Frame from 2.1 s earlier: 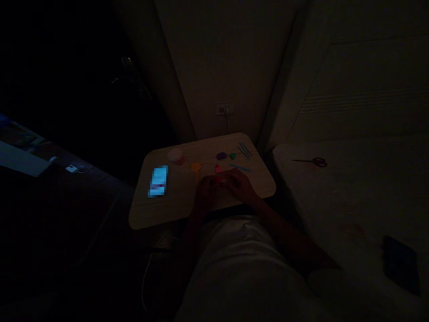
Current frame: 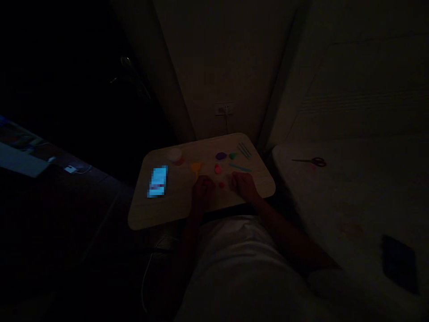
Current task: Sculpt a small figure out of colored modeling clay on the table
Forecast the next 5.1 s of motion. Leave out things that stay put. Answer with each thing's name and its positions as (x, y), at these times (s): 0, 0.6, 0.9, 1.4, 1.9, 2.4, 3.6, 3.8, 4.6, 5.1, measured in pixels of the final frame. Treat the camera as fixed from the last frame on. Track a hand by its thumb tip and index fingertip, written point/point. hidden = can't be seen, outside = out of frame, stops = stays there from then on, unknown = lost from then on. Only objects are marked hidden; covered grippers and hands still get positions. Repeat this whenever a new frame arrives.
right hand: (233, 172)/(234, 187) (230, 173)/(226, 178) (232, 171)/(228, 172) (230, 175)/(230, 174) (232, 173)/(226, 171) (229, 175)/(230, 179) (229, 176)/(231, 173) (228, 176)/(230, 175) stops

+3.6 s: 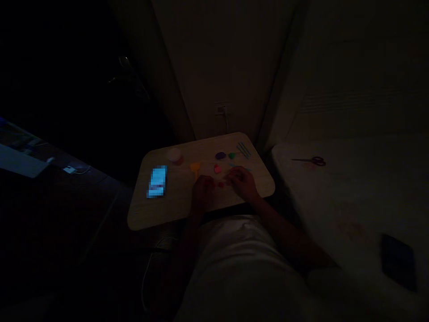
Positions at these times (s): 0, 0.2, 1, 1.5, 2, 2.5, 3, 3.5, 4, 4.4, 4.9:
right hand: (228, 176)/(230, 173) (228, 176)/(229, 175) (229, 174)/(229, 174) (229, 175)/(227, 177) (229, 175)/(229, 178) (229, 174)/(227, 175) (226, 178)/(226, 178) (225, 179)/(230, 181) (230, 173)/(226, 170) (231, 173)/(232, 170) (229, 174)/(227, 169)

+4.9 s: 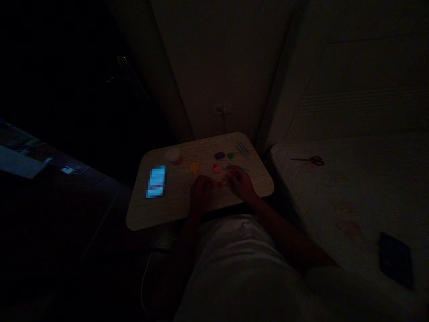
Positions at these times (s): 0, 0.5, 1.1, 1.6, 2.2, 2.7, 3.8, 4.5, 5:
left hand: (209, 183)/(212, 185) (213, 186)/(211, 181) (217, 185)/(217, 183) (219, 186)/(219, 183) (218, 186)/(218, 181) (218, 185)/(219, 182) (217, 185)/(217, 180) (217, 184)/(218, 181) (219, 186)/(221, 183)
right hand: (228, 174)/(227, 169) (225, 177)/(226, 174) (225, 179)/(223, 178) (223, 182)/(221, 182) (222, 182)/(221, 182) (222, 182)/(222, 182) (223, 180)/(221, 180) (221, 184)/(220, 180) (221, 184)/(221, 184)

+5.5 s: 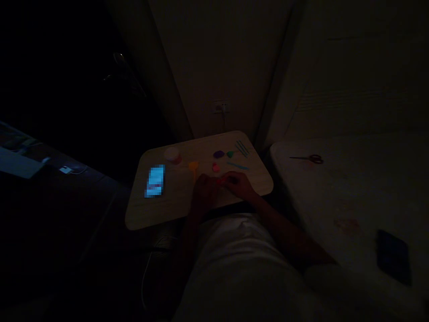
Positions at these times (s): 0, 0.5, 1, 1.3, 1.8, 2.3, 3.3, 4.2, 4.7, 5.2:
thin red clay strip: (221, 180) (207, 175) (208, 179) stops
left hand: (218, 185)/(218, 181) (206, 177)/(205, 176) (209, 179)/(205, 183) (209, 181)/(204, 182) (207, 184)/(203, 177) (217, 185)/(218, 183) (223, 190)/(220, 184) (216, 189)/(217, 191) (219, 193)/(219, 198) (219, 193)/(220, 196)
right hand: (220, 183)/(221, 181) (224, 178)/(223, 174) (224, 178)/(222, 178) (223, 179)/(222, 181) (223, 179)/(221, 180) (219, 185)/(218, 175) (219, 187)/(218, 190) (232, 168)/(233, 178) (224, 178)/(224, 177) (224, 179)/(227, 182)

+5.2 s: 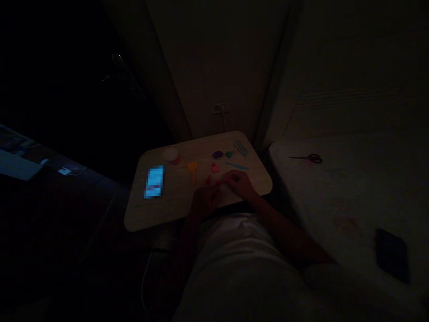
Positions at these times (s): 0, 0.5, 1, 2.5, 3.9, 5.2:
left hand: (218, 194)/(220, 196) (218, 194)/(221, 195) (218, 194)/(221, 194) (217, 191)/(219, 187) (217, 187)/(219, 187) (217, 186)/(216, 181)
right hand: (223, 179)/(226, 182) (223, 177)/(223, 176) (226, 175)/(225, 183) (218, 185)/(219, 186) (222, 181)/(220, 182) (220, 182)/(219, 178)

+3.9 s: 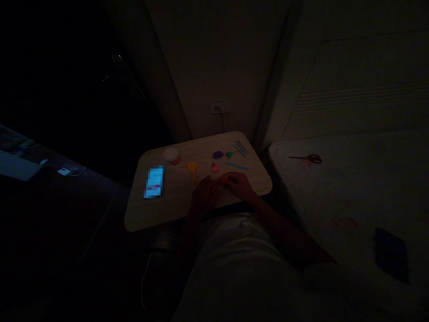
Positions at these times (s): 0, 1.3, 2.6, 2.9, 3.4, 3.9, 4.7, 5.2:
left hand: (217, 187)/(219, 187) (216, 186)/(215, 181) (217, 187)/(219, 186) (216, 186)/(219, 188) (218, 187)/(219, 187) (217, 185)/(218, 186) (217, 186)/(218, 185) (183, 175)/(184, 176)
right hand: (222, 181)/(220, 182) (220, 182)/(218, 178) (218, 185)/(218, 184) (217, 187)/(215, 184) (218, 184)/(217, 184) (223, 178)/(223, 186) (223, 177)/(227, 188) (223, 176)/(227, 188)

